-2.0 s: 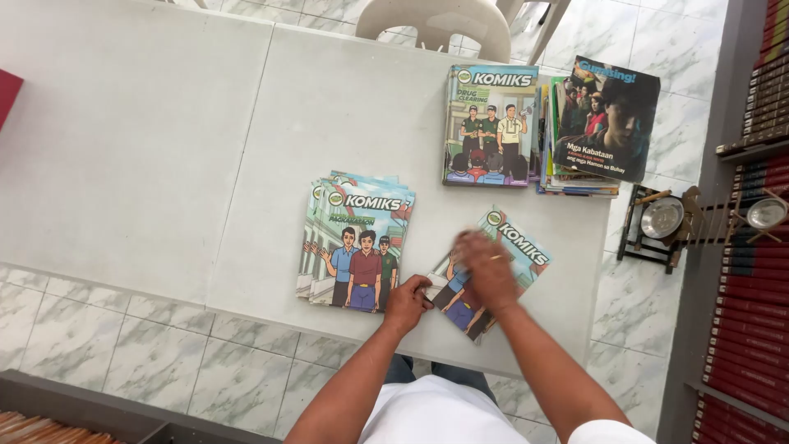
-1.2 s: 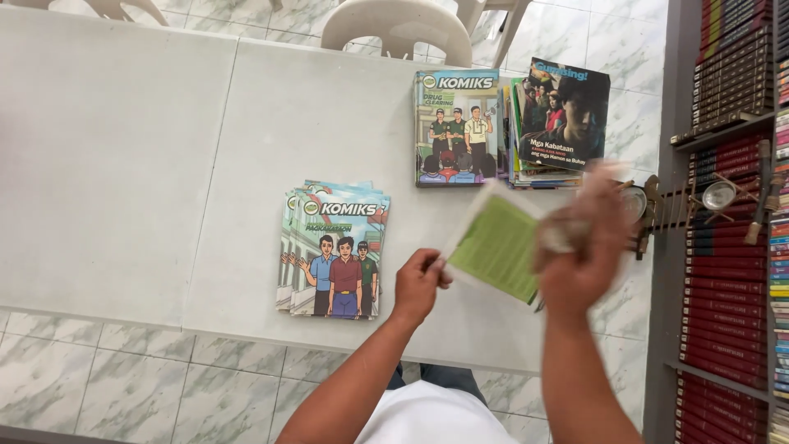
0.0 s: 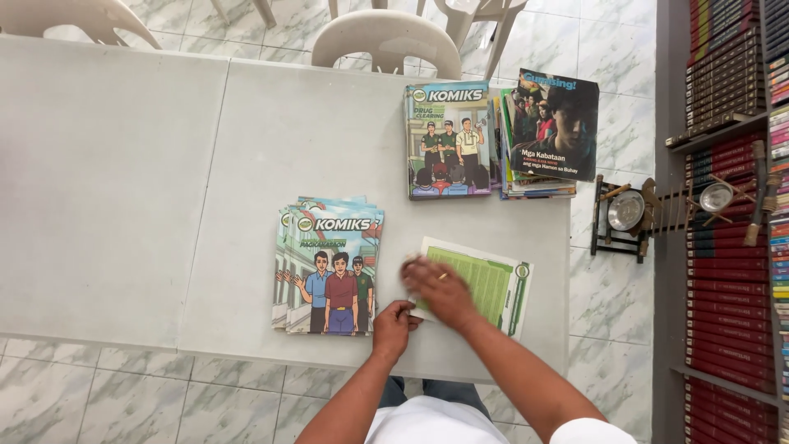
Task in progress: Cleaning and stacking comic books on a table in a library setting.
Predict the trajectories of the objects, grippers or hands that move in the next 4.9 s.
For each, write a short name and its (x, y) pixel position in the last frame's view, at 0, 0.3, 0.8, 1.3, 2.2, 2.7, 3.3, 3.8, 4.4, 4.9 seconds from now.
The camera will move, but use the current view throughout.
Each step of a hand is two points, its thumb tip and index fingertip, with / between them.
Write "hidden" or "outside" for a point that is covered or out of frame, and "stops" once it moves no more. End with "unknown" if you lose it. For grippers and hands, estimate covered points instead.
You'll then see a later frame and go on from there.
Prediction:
crumpled brownish cloth: (413, 273) (511, 228) (536, 267) (568, 204) (452, 231) (495, 239) (495, 240) (517, 237) (474, 225) (435, 293)
Komiks comic with three youths on the cover: (472, 289) (465, 287) (469, 283) (451, 261) (328, 260) stops
Komiks Drug Clearing comic: (449, 139) (449, 139) (449, 139) (449, 139) (449, 139) (449, 139) (446, 135) (461, 236) (465, 277) (465, 272)
left hand: (404, 314)/(414, 308) (403, 312)/(412, 305) (406, 312)/(415, 306) (406, 268)/(410, 261) (342, 300)/(331, 299) (424, 187)/(405, 186) (411, 180)/(404, 179) (407, 271)/(401, 268) (403, 304)/(412, 299) (401, 306)/(412, 303)
right hand: (415, 287)/(404, 280) (513, 234)/(509, 220) (529, 269)/(529, 260) (579, 203)/(585, 182) (455, 242)/(446, 224) (496, 243)/(493, 234) (496, 252)/(488, 237) (524, 247)/(517, 226) (474, 226)/(467, 219) (440, 310)/(427, 299)

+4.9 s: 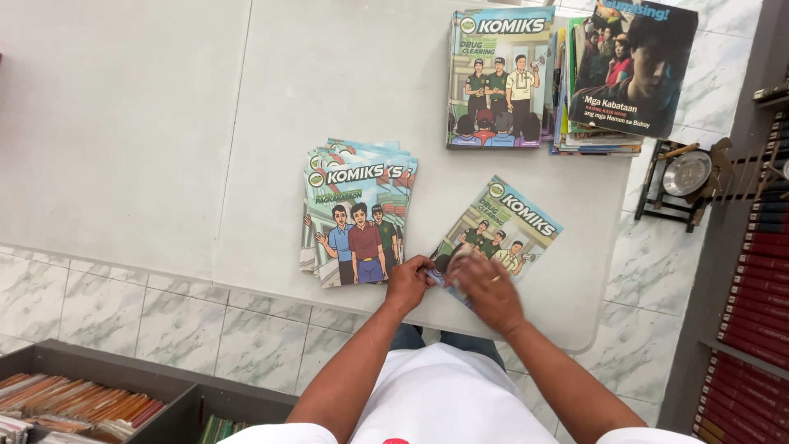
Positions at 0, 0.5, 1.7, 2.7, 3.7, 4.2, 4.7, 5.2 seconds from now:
crumpled brownish cloth: (460, 265) (646, 233) (602, 205) (610, 210) (430, 214) (550, 206) stops
Komiks Drug Clearing comic: (496, 244) (521, 243) (508, 249) (501, 238) (351, 220) (367, 223) stops
left hand: (421, 271)/(434, 269) (467, 265)/(482, 260) (436, 265)/(445, 255) (436, 239)/(437, 232) (365, 262)/(356, 248) (450, 162)/(428, 154) (453, 148)/(434, 141) (444, 137)/(440, 139)
right hand: (463, 283)/(450, 271) (662, 225)/(664, 213) (607, 204)/(608, 191) (621, 215)/(630, 186) (436, 223)/(421, 210) (550, 214)/(549, 195) (550, 223)/(552, 199) (553, 220)/(554, 197)

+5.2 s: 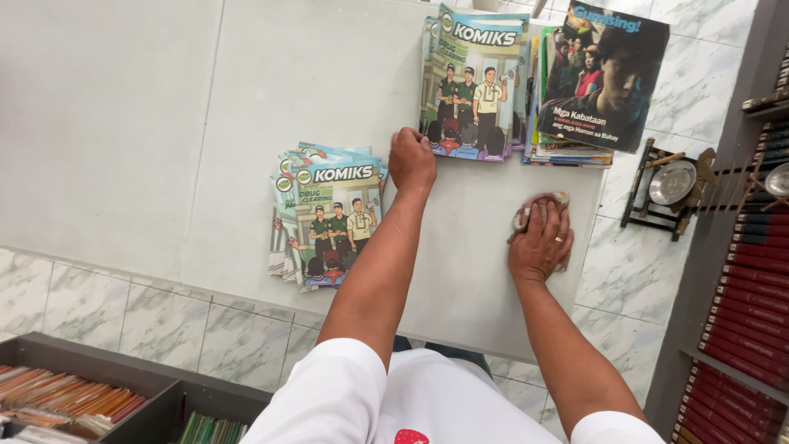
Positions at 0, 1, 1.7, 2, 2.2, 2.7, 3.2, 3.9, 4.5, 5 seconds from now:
crumpled brownish cloth: (535, 212) (540, 217) (426, 255) (507, 215) (541, 200) (583, 240) (726, 259) (547, 232) (525, 217) (528, 257)
Komiks Drug Clearing comic: (471, 86) (451, 101) (494, 258) (485, 270) (486, 264) (492, 264) (552, 268) (481, 248) stops
left hand: (424, 141)/(420, 142) (400, 123)/(399, 123) (412, 269)/(416, 252) (417, 272)/(427, 258) (416, 271)/(427, 272) (426, 288)/(437, 272) (482, 269)/(488, 264) (420, 275)/(429, 266) (417, 277)/(426, 271) (422, 282)/(427, 273)
right hand: (533, 226)/(533, 204) (537, 218)/(535, 207) (425, 270)/(419, 261) (507, 214)/(506, 201) (538, 204)/(536, 197) (585, 238)/(591, 228) (760, 243)/(749, 233) (548, 225)/(540, 224) (522, 221)/(520, 213) (529, 261)/(524, 255)

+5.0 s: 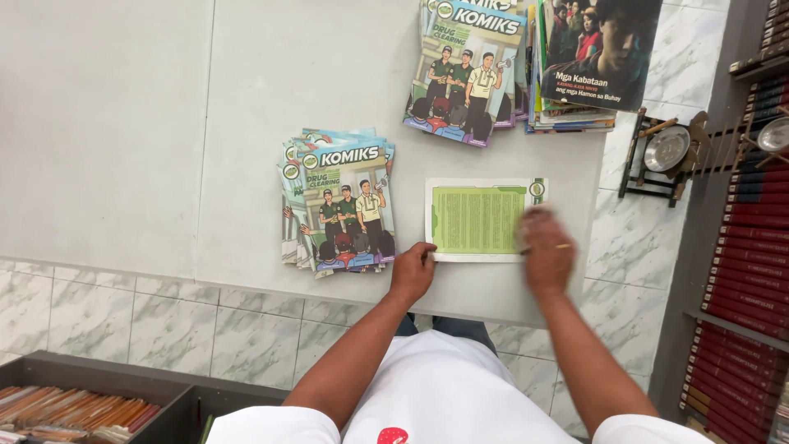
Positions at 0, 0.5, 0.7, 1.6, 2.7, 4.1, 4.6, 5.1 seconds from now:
crumpled brownish cloth: (533, 226) (668, 154) (588, 132) (415, 215) (421, 233) (674, 184) (524, 189) (511, 207)
Komiks Drug Clearing comic: (486, 220) (511, 214) (433, 192) (349, 206) stops
Komiks Drug Clearing comic: (465, 74) (465, 74) (465, 74) (465, 74) (489, 216) (503, 210) (512, 208) (494, 215)
left hand: (430, 259)/(434, 249) (438, 210)/(442, 201) (349, 231)/(347, 223) (410, 134)/(388, 130) (417, 249)/(419, 246) (465, 244)/(476, 240) (441, 236)/(436, 228) (432, 253)/(437, 244)
right hand: (534, 229)/(529, 224) (682, 159)/(706, 123) (605, 121)/(610, 91) (410, 226)/(401, 219) (428, 245)/(416, 237) (700, 182)/(696, 166) (532, 196)/(520, 171) (513, 217)/(508, 197)

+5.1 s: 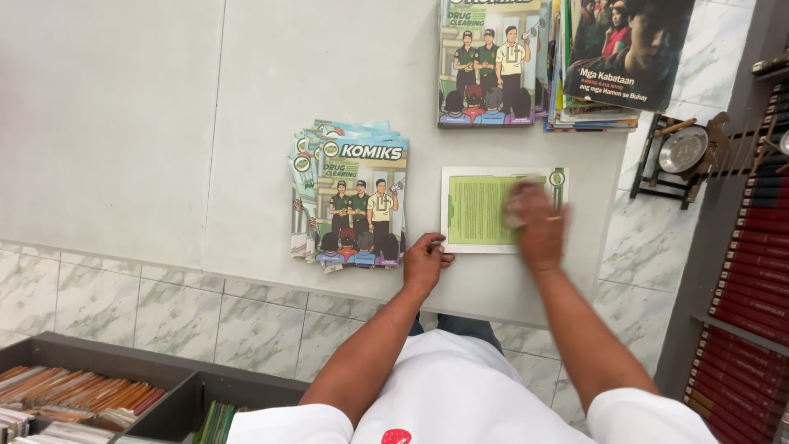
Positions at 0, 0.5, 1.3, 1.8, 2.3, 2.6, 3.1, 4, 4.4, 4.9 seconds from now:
crumpled brownish cloth: (521, 203) (439, 209) (618, 180) (479, 159) (445, 184) (448, 186) (449, 185) (576, 210) (442, 222) (483, 211)
Komiks Drug Clearing comic: (504, 211) (502, 212) (485, 202) (366, 193) (359, 209) stops
Komiks Drug Clearing comic: (488, 59) (488, 59) (488, 59) (488, 59) (488, 59) (488, 59) (482, 55) (510, 187) (503, 221) (498, 225)
left hand: (439, 248)/(444, 238) (438, 250)/(446, 245) (432, 222)/(433, 220) (323, 247)/(321, 246) (432, 146)/(409, 142) (449, 116)/(422, 116) (426, 111)/(421, 109) (435, 212)/(439, 202) (430, 244)/(429, 231) (432, 243)/(439, 238)
right hand: (523, 214)/(519, 194) (437, 228)/(429, 221) (629, 177)/(639, 156) (478, 159)/(477, 148) (444, 198)/(434, 189) (448, 201)/(435, 190) (451, 200)/(438, 190) (580, 200)/(585, 191) (447, 236)/(433, 222) (485, 209)/(481, 202)

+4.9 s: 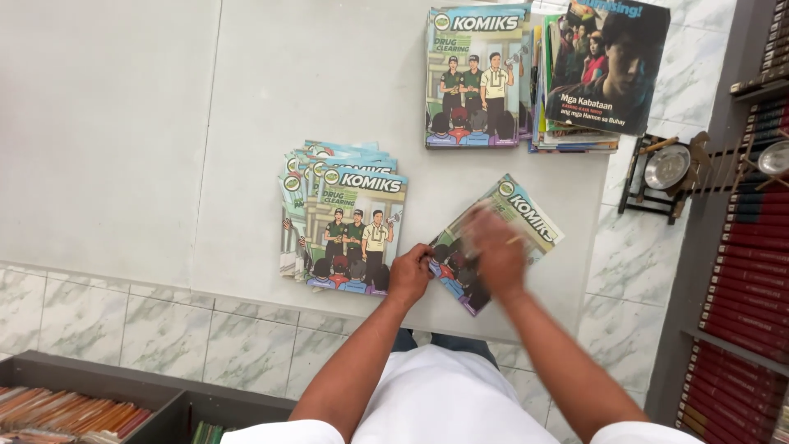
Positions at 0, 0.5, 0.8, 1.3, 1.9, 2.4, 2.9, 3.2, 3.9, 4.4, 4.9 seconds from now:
crumpled brownish cloth: (478, 231) (630, 216) (744, 212) (431, 249) (550, 187) (548, 183) (504, 246) (621, 200) (359, 235) (465, 216) (473, 219)
Komiks Drug Clearing comic: (493, 244) (496, 242) (528, 234) (501, 231) (493, 231) (494, 236) (493, 234) (496, 231) (348, 222) stops
left hand: (429, 262)/(436, 258) (427, 268)/(437, 252) (493, 251)/(498, 249) (439, 264)/(429, 252) (430, 267)/(438, 261) (430, 269)/(438, 260) (435, 271)/(439, 266) (440, 258)/(441, 257) (318, 271)/(291, 267) (424, 146)/(404, 146) (420, 133)/(412, 131)
right hand: (480, 228)/(476, 222) (653, 209)/(652, 205) (771, 213)/outside (432, 257)/(423, 246) (555, 180)/(549, 172) (543, 172)/(559, 163) (508, 251)/(500, 242) (630, 194)/(636, 182) (357, 244)/(351, 236) (465, 227)/(458, 215) (472, 231)/(464, 218)

